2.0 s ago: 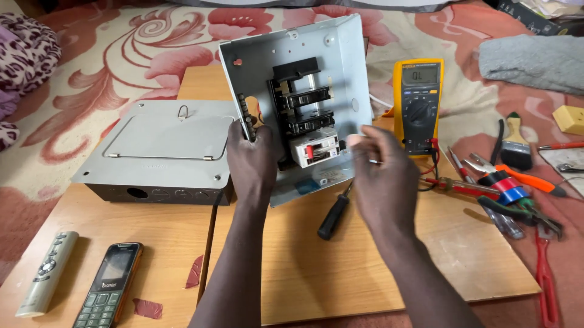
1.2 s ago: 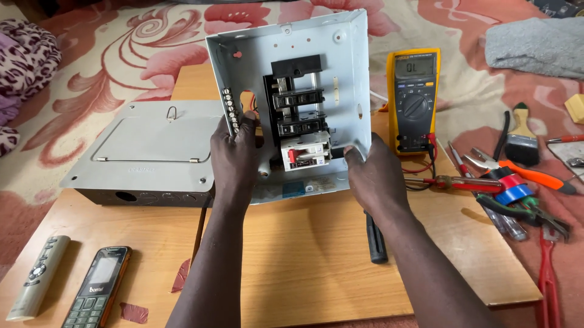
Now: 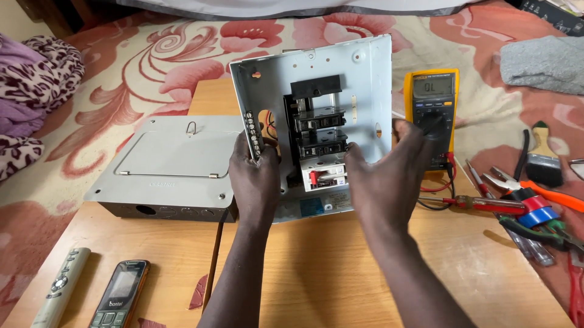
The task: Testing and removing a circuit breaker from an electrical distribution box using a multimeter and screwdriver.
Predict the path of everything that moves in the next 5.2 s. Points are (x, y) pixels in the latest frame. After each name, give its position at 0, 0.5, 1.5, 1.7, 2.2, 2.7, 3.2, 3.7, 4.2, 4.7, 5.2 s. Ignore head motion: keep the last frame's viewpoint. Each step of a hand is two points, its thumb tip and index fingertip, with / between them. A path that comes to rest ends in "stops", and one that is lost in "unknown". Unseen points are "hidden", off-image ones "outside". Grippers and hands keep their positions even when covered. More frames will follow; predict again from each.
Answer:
left hand: (264, 148)/(271, 140) (263, 151)/(270, 149) (263, 151)/(268, 147) (264, 151)/(270, 145) (265, 148)/(272, 136) (281, 136)/(274, 136) (270, 165)/(258, 132) (268, 167)/(256, 131) (268, 165)/(254, 130) (266, 150)/(247, 116) (318, 136)/(241, 131)
right hand: (354, 154)/(397, 127) (322, 163)/(333, 156) (294, 184)/(313, 168) (300, 162)/(315, 161) (383, 138)/(404, 124) (367, 149)/(373, 144) (368, 165)/(371, 147) (355, 163)/(355, 151) (355, 162)/(364, 145) (360, 163)/(366, 146) (365, 159)/(364, 147)

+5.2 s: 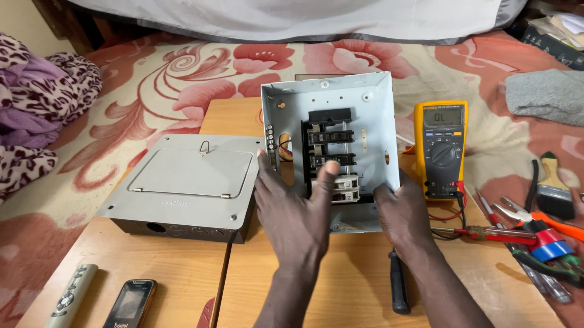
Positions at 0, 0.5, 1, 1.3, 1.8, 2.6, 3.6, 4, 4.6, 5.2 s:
white circuit breaker with red switch: (340, 189) (340, 189) (331, 185) (328, 183) (326, 181) (330, 189) stops
left hand: (334, 163)/(258, 154) (369, 195)/(271, 154) (365, 185)/(265, 151) (370, 184)/(263, 148) (355, 180)/(270, 142) (280, 156)/(240, 156) (268, 147)/(284, 167) (265, 153)/(286, 182) (262, 149)/(288, 172) (262, 148)/(275, 147)
right hand: (377, 185)/(375, 172) (383, 191)/(372, 180) (377, 186)/(376, 175) (377, 185)/(375, 178) (379, 185)/(376, 172) (379, 183)/(373, 171) (381, 181)/(387, 163) (373, 182)/(369, 178) (390, 169)/(382, 157) (399, 162)/(391, 154)

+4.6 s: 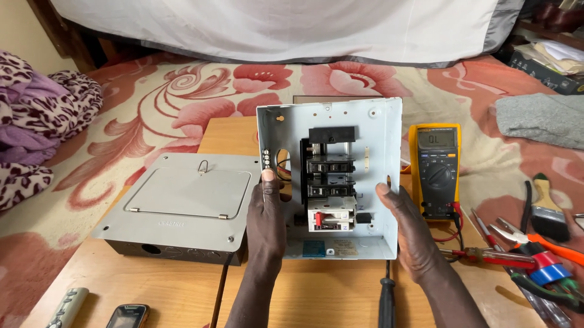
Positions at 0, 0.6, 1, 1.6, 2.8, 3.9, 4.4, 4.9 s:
white circuit breaker with red switch: (331, 215) (331, 215) (331, 215) (330, 202) (334, 206) (331, 209) (333, 209) (341, 204)
left hand: (263, 173)/(287, 194) (262, 172)/(275, 169) (270, 172)/(284, 188) (263, 176)/(288, 199) (295, 179)/(272, 175) (296, 182)/(282, 184) (301, 183)/(276, 186) (300, 183)/(272, 185)
right hand: (388, 192)/(380, 180) (396, 185)/(388, 176) (391, 184)/(383, 173) (312, 216)/(356, 187) (315, 216)/(338, 194) (313, 217)/(344, 190) (319, 213)/(347, 189) (325, 217)/(345, 191)

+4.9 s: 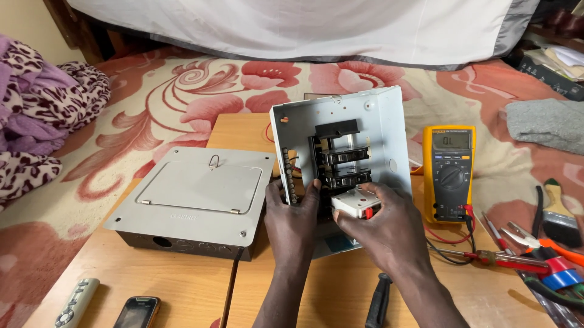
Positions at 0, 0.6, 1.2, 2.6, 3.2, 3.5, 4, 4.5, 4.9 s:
open grey metal distribution box: (340, 170) (344, 172) (336, 171) (336, 175) (337, 178) (337, 179) (337, 181) (338, 184) (340, 187)
white circuit breaker with red switch: (356, 203) (356, 207) (403, 204) (398, 205) (404, 209) stops
left hand: (315, 180)/(284, 182) (319, 180)/(289, 180) (309, 175)/(291, 180) (305, 176)/(302, 191) (305, 178)/(302, 200) (303, 180)/(302, 199) (304, 185)/(299, 202) (301, 202)/(289, 209) (299, 206)/(290, 211)
right hand: (339, 216)/(358, 190) (340, 218)/(366, 192) (419, 194)/(407, 178) (417, 173)/(412, 173) (433, 170)/(414, 174) (434, 171)/(414, 173) (427, 167)/(414, 157) (432, 165)/(418, 165) (428, 167)/(417, 160)

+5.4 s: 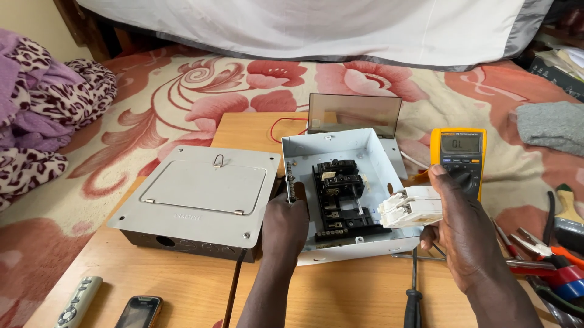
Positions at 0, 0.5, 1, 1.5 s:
white circuit breaker with red switch: (411, 207) (410, 205) (408, 204) (399, 208)
left hand: (295, 212)/(294, 216) (297, 210)/(301, 222) (329, 197)/(327, 177) (389, 235)/(370, 192)
right hand: (435, 169)/(424, 171) (433, 169)/(420, 144) (424, 170)/(412, 176) (412, 165)/(390, 200)

